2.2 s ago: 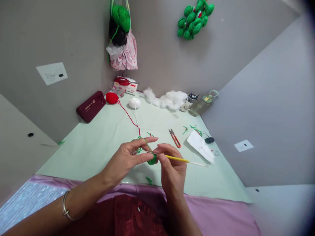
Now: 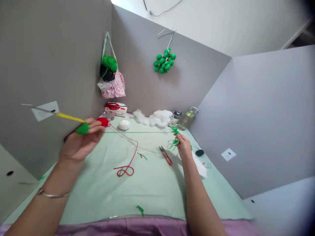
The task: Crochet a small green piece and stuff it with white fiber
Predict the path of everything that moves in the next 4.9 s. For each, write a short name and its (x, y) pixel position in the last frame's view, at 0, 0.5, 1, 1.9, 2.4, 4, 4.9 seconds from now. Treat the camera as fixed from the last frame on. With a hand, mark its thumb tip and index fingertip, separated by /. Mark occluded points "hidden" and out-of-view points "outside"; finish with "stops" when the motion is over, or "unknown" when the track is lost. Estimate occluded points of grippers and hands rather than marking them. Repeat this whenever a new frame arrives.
small green crochet piece: (83, 128) (88, 146) (94, 163) (154, 171) (162, 177) (165, 195) (162, 175)
yellow-handled crochet hook: (69, 117) (75, 142) (82, 166) (174, 179) (177, 175) (174, 176) (178, 169)
loose green yarn bundle: (176, 134) (192, 139) (145, 134) stops
right hand: (175, 133)/(174, 131) (193, 134)/(195, 130) (132, 178)/(125, 172) (161, 174)/(157, 166) (164, 172)/(162, 169) (172, 178)/(168, 185) (173, 167)/(168, 168)

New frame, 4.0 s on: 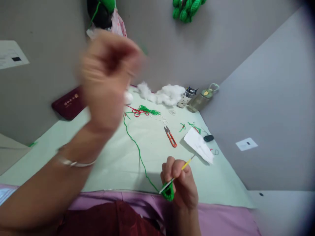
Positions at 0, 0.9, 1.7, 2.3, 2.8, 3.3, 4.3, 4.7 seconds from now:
small green crochet piece: (168, 191) (166, 163) (166, 166) (156, 162) (153, 162) (151, 161) stops
yellow-handled crochet hook: (183, 168) (190, 158) (191, 173) (185, 160) (189, 162) (193, 170) (193, 172) (195, 180)
right hand: (181, 171)/(173, 178) (183, 154)/(175, 155) (173, 162)/(168, 159) (176, 156)/(170, 156) (180, 159)/(171, 160) (178, 164)/(170, 162) (176, 165)/(168, 162) (175, 170)/(167, 167)

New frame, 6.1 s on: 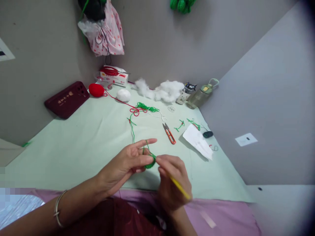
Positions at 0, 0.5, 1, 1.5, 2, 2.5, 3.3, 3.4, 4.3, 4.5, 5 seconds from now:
small green crochet piece: (150, 161) (151, 165) (156, 165) (151, 164) (146, 160) (149, 156) (151, 165) (151, 164) (152, 164) (150, 165) (148, 162)
yellow-handled crochet hook: (179, 187) (166, 186) (186, 161) (186, 157) (184, 185) (163, 211) (191, 166) (182, 168) (181, 158) (183, 157) (191, 168)
left hand: (157, 155)/(156, 139) (157, 156)/(158, 138) (156, 159)/(163, 146) (154, 164)/(159, 145) (149, 161)/(157, 144) (153, 156)/(155, 137) (154, 163)/(158, 142) (155, 163)/(159, 141) (153, 161)/(160, 145) (153, 164)/(159, 145) (150, 163)/(159, 146)
right hand: (162, 167)/(157, 162) (159, 162)/(154, 157) (169, 155)/(163, 154) (175, 155)/(165, 159) (163, 170)/(154, 168) (153, 172)/(145, 166) (174, 161)/(168, 162) (167, 161)/(161, 161) (170, 155)/(164, 155) (173, 154)/(165, 157) (173, 162)/(164, 161)

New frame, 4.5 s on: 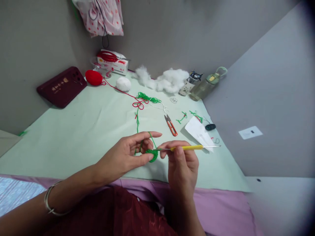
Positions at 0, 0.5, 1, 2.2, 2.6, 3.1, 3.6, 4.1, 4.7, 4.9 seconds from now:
small green crochet piece: (152, 155) (150, 153) (150, 152) (153, 156) (151, 158) (156, 154) (151, 152) (151, 147) (156, 157) (156, 155)
yellow-handled crochet hook: (188, 148) (197, 159) (198, 162) (196, 158) (165, 177) (185, 151) (188, 147) (170, 193) (187, 158) (179, 167)
left hand: (155, 155)/(162, 136) (152, 154)/(161, 137) (150, 153)/(161, 135) (156, 154)/(161, 136) (158, 149)/(160, 134) (158, 154)/(163, 136) (156, 156)/(161, 136) (154, 149)/(158, 131) (159, 155)/(164, 135) (161, 152)/(162, 132)
right hand: (177, 145)/(169, 147) (177, 153)/(168, 152) (176, 156)/(167, 154) (177, 152)/(169, 152) (159, 155)/(155, 149) (167, 146)/(162, 145) (176, 145)/(168, 148) (158, 160)/(150, 156) (171, 151)/(165, 151) (161, 153)/(157, 148)

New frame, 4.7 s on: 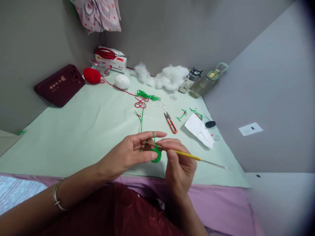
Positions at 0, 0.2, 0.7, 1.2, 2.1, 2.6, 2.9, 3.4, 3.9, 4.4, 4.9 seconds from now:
small green crochet piece: (156, 155) (156, 153) (156, 153) (159, 164) (136, 93) (129, 103) (130, 100) (141, 108) (150, 105) (141, 110) (133, 110)
yellow-handled crochet hook: (187, 155) (179, 165) (187, 150) (197, 141) (146, 130) stops
left hand: (159, 152)/(164, 133) (160, 149)/(162, 130) (158, 148)/(164, 136) (163, 164)/(158, 151) (136, 84)/(135, 89) (130, 90)/(132, 99) (130, 91)/(130, 95) (134, 114)/(141, 112) (133, 102)/(139, 107) (133, 105)/(134, 103) (132, 107)/(132, 108)
right hand: (171, 148)/(164, 148) (161, 150)/(157, 145) (171, 143)/(165, 143) (175, 132)/(171, 129) (160, 119)/(158, 117) (152, 107)/(148, 106) (149, 99)/(146, 99) (141, 104)/(141, 103) (149, 99)/(149, 100) (140, 104)/(138, 106) (130, 108)/(131, 110)

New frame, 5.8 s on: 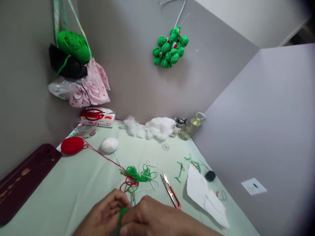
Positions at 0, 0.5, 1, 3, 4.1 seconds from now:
small green crochet piece: (123, 215) (122, 206) (119, 217) (119, 217) (128, 202)
small clump of white fiber: (134, 127) (134, 127) (137, 130) (112, 153) (114, 201)
left hand: (126, 206)/(124, 209) (119, 204)/(117, 209) (119, 192)/(120, 185) (89, 165)/(87, 168) (125, 203)/(122, 204)
right hand: (122, 231)/outside (138, 135)/(139, 131) (148, 125)/(145, 125) unknown

